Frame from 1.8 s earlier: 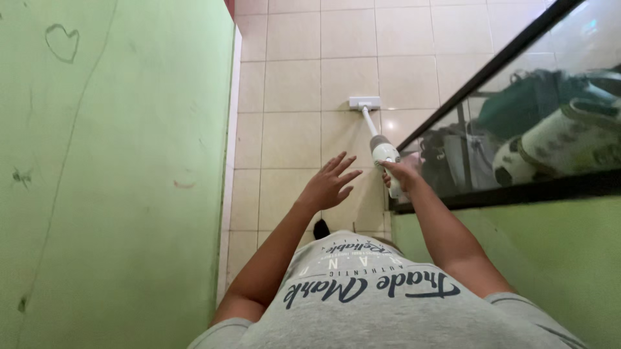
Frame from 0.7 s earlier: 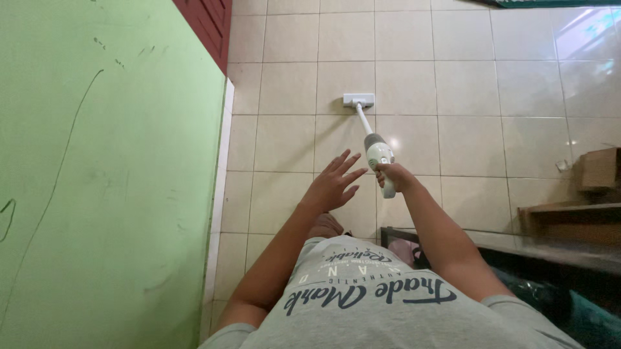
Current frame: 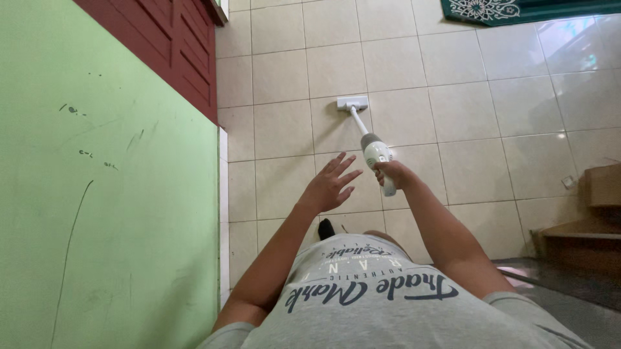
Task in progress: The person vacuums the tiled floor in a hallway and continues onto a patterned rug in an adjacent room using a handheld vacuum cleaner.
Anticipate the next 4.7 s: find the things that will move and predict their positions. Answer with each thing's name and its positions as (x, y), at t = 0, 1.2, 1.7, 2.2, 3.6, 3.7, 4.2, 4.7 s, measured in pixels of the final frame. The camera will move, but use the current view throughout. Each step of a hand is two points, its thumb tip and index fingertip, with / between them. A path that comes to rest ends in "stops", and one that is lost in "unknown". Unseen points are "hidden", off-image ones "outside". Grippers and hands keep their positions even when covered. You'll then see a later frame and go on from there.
white stick vacuum cleaner: (370, 142) (370, 27) outside outside outside outside outside outside
left hand: (351, 189)/(362, 171) (358, 45)/(365, 28) outside outside outside outside outside outside
right hand: (372, 165)/(374, 169) (371, 52)/(373, 55) (363, 8)/(366, 10) outside outside outside outside outside

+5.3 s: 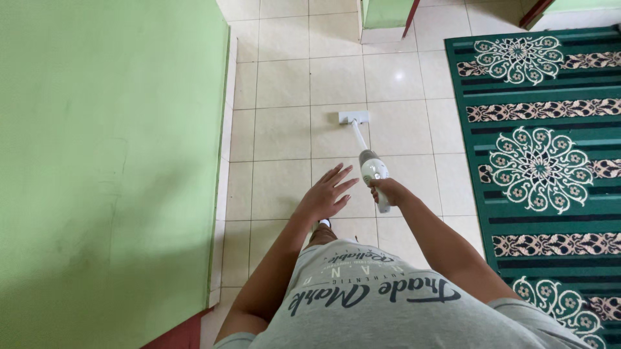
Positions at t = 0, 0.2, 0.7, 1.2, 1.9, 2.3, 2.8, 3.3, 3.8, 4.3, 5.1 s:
white stick vacuum cleaner: (368, 157) (364, 134) (353, 85) (353, 39) outside outside outside outside outside outside outside
left hand: (348, 196)/(358, 179) (342, 165)/(352, 148) (319, 100)/(328, 85) (321, 44)/(330, 31) outside outside outside outside outside outside outside
right hand: (368, 184)/(370, 186) (364, 158)/(367, 160) (353, 107)/(355, 111) (355, 62)/(357, 65) (352, 16)/(354, 20) outside outside outside outside outside outside

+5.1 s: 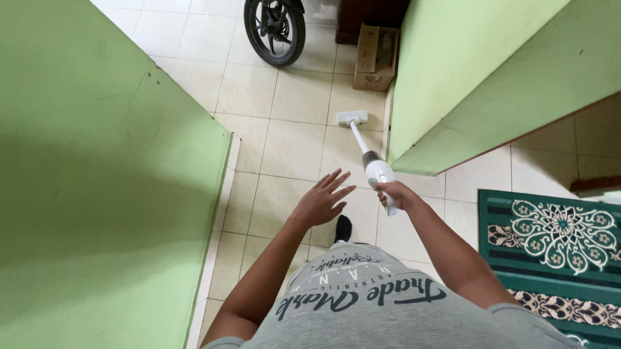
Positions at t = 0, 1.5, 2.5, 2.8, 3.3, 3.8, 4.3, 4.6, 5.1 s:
white stick vacuum cleaner: (371, 159) (321, 204) (322, 135) (318, 123) (296, 177) (289, 171) (305, 116) (309, 98) (310, 120)
left hand: (344, 204)/(355, 187) (251, 236)/(267, 211) (281, 157)/(285, 125) (278, 158)/(281, 127) (239, 201)/(243, 171) (229, 195)/(232, 169) (258, 152)/(257, 130) (276, 141)/(273, 119) (283, 160)/(279, 135)
right hand: (373, 185)/(375, 190) (324, 232)/(326, 239) (322, 161)/(324, 163) (315, 143)/(316, 144) (291, 205)/(293, 211) (289, 199)/(297, 206) (316, 126)/(309, 138) (310, 109)/(310, 121) (313, 129)/(313, 145)

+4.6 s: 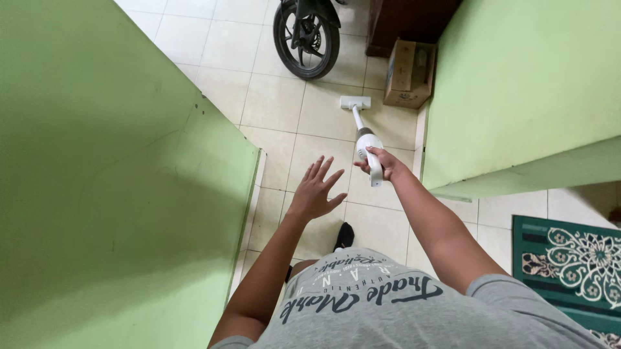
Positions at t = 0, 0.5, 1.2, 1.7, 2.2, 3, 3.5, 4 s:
white stick vacuum cleaner: (365, 135) (366, 160) (381, 227) (365, 155) (368, 124) (405, 188) (420, 206) (377, 175)
left hand: (345, 195)/(342, 170) (355, 218)/(351, 191) (357, 280)/(351, 252) (369, 224)/(358, 199) (386, 183)/(372, 162) (428, 246)/(410, 226) (452, 263)/(432, 244) (454, 237)/(432, 219)
right hand: (366, 146)/(365, 159) (369, 168)/(368, 186) (397, 239)/(403, 258) (372, 161)/(380, 177) (375, 133)/(383, 146) (420, 199)/(429, 210) (440, 214)/(452, 221) (389, 181)/(399, 186)

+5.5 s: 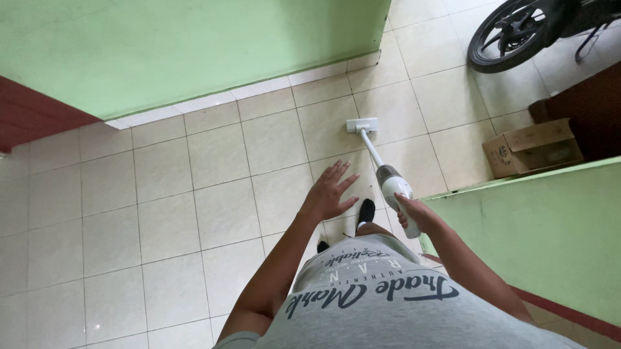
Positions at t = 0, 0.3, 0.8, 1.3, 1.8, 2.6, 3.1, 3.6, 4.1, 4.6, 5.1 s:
white stick vacuum cleaner: (386, 174) (382, 138) (377, 105) (374, 170) (367, 222) (317, 121) (305, 118) (294, 189) (284, 208) (257, 145) (248, 145)
left hand: (357, 199)/(357, 174) (366, 190)/(363, 166) (392, 163)/(394, 138) (374, 220)/(374, 194) (360, 269)/(359, 243) (325, 195)/(322, 172) (315, 184)/(311, 160) (269, 245)/(267, 218) (247, 271)/(247, 243) (228, 229)/(226, 203) (218, 216)/(216, 190)
right hand: (396, 193)/(398, 210) (389, 153)/(393, 168) (383, 111)/(383, 124) (385, 185)/(385, 200) (388, 237)/(391, 254) (321, 126)/(322, 138) (308, 124)/(309, 136) (304, 202)/(305, 218) (295, 226)/(297, 241) (261, 151)/(264, 164) (254, 156)/(257, 170)

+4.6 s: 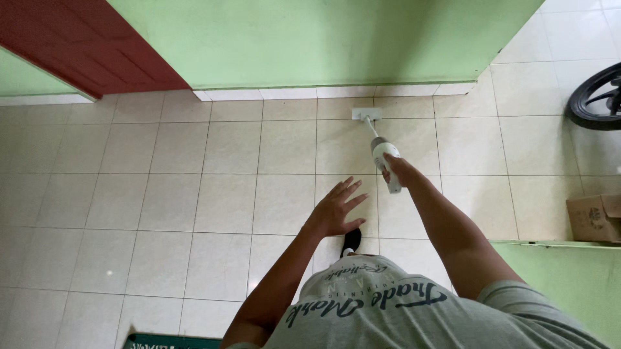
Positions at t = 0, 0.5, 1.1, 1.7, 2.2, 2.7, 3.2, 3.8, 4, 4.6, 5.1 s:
white stick vacuum cleaner: (379, 144) (369, 143) (342, 218) (326, 200) (317, 141) (309, 141) (283, 213) (269, 227) (267, 192) (264, 138) (259, 141)
left hand: (363, 221)/(367, 195) (355, 205)/(359, 179) (306, 265)/(313, 238) (290, 253)/(297, 227) (284, 208)/(289, 184) (275, 210)/(281, 186) (225, 264)/(232, 238) (205, 271)/(214, 246) (204, 251)/(213, 227) (210, 194)/(215, 172) (206, 201)/(213, 180)
right hand: (382, 152)/(381, 165) (372, 154)/(370, 169) (348, 237)/(346, 254) (335, 216)/(335, 233) (322, 149)/(322, 163) (312, 150)/(311, 165) (287, 232)/(286, 248) (275, 247)/(276, 264) (273, 207)/(274, 223) (267, 147)/(267, 161) (260, 152)/(260, 165)

